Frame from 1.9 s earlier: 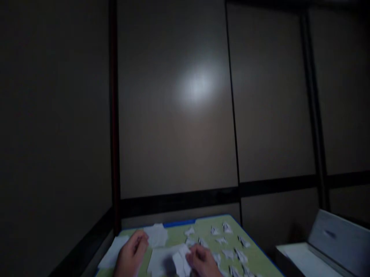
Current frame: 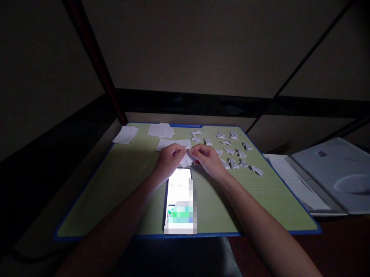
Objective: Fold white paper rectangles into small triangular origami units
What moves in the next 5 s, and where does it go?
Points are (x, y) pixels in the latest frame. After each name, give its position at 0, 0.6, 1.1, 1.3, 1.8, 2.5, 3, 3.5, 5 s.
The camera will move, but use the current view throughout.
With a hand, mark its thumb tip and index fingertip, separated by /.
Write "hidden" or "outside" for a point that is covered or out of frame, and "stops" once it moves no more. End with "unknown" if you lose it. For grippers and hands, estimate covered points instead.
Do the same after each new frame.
creased white origami paper: (186, 158) (187, 158) (189, 151) (190, 148) (188, 149) (185, 152) (185, 151) (174, 157) (171, 147)
left hand: (186, 151)/(184, 155) (185, 151)/(184, 157) (183, 147)/(180, 145) (185, 153)/(186, 152) (191, 159)/(189, 150) (184, 151)/(182, 153) (180, 150)/(180, 148) (177, 160)/(176, 151) (177, 151)/(176, 143)
right hand: (189, 150)/(191, 156) (189, 152)/(192, 157) (192, 148)/(195, 152) (194, 146)/(197, 149) (191, 147)/(191, 151) (193, 147)/(193, 148) (197, 146)/(197, 147) (201, 145)/(201, 144) (200, 145)/(200, 145)

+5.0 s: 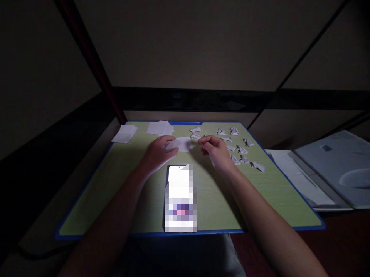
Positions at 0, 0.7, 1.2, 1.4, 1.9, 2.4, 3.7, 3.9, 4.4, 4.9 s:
creased white origami paper: (170, 145) (183, 148) (190, 143) (190, 144) (184, 147) (187, 150) (189, 152) (189, 152) (188, 150) (186, 152)
left hand: (176, 149)/(175, 141) (181, 142)/(188, 144) (184, 149)/(184, 146) (190, 154)/(188, 145) (185, 150)/(186, 148) (187, 149)/(187, 149) (186, 149)/(185, 144) (187, 149)/(186, 150) (184, 146)/(183, 146) (180, 144)/(182, 146)
right hand: (200, 142)/(200, 143) (190, 146)/(189, 146) (196, 143)/(199, 144) (193, 144)/(197, 146) (187, 147)/(187, 150) (193, 145)/(195, 146) (190, 148)/(192, 149) (191, 147)/(192, 149) (190, 148)/(192, 149) (188, 150)/(191, 151)

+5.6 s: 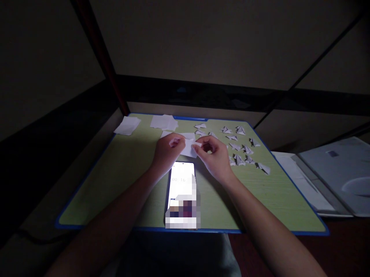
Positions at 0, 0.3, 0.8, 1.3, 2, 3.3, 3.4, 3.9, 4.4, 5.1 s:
right hand: (194, 147)/(195, 146) (194, 149)/(193, 151) (190, 151)/(187, 152) (190, 153)/(185, 151) (189, 154)/(186, 151) (186, 152)/(189, 151) stops

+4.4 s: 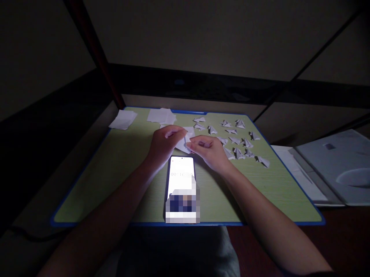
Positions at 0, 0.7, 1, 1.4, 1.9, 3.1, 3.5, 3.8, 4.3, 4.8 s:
creased white origami paper: (184, 143) (185, 142) (186, 141) (186, 143) (190, 146) stops
left hand: (184, 133)/(186, 134) (184, 133)/(187, 133) (184, 134)/(188, 134) (186, 133)/(188, 134) (190, 136)/(192, 138) (188, 137)/(190, 139) (188, 137)/(190, 140) (187, 137)/(190, 140) (189, 137)/(190, 138) (189, 139)/(189, 142)

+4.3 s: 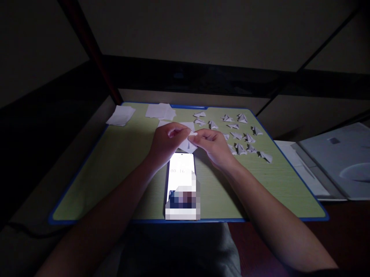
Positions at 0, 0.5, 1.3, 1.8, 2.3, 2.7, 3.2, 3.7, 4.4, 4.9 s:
creased white origami paper: (188, 143) (190, 143) (188, 143) (189, 142) (188, 141) (187, 141) (185, 139) (186, 139) (185, 139) (184, 136)

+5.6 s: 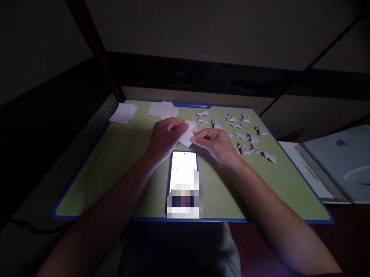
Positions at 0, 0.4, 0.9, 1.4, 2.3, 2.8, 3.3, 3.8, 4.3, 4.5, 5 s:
left hand: (187, 126)/(188, 131) (186, 124)/(184, 134) (186, 123)/(184, 132) (185, 122)/(185, 130) (186, 123)/(187, 128) (186, 123)/(186, 130) (191, 129)/(193, 133) (193, 133)/(193, 135) (192, 132)/(192, 135) (191, 131)/(191, 132) (189, 128)/(188, 131)
right hand: (189, 140)/(194, 142) (201, 128)/(199, 133) (194, 141)/(195, 140) (194, 139)/(196, 138) (193, 136)/(195, 138) (192, 136)/(195, 139) (193, 135)/(196, 136) (192, 137)/(198, 139) (193, 138)/(197, 138) stops

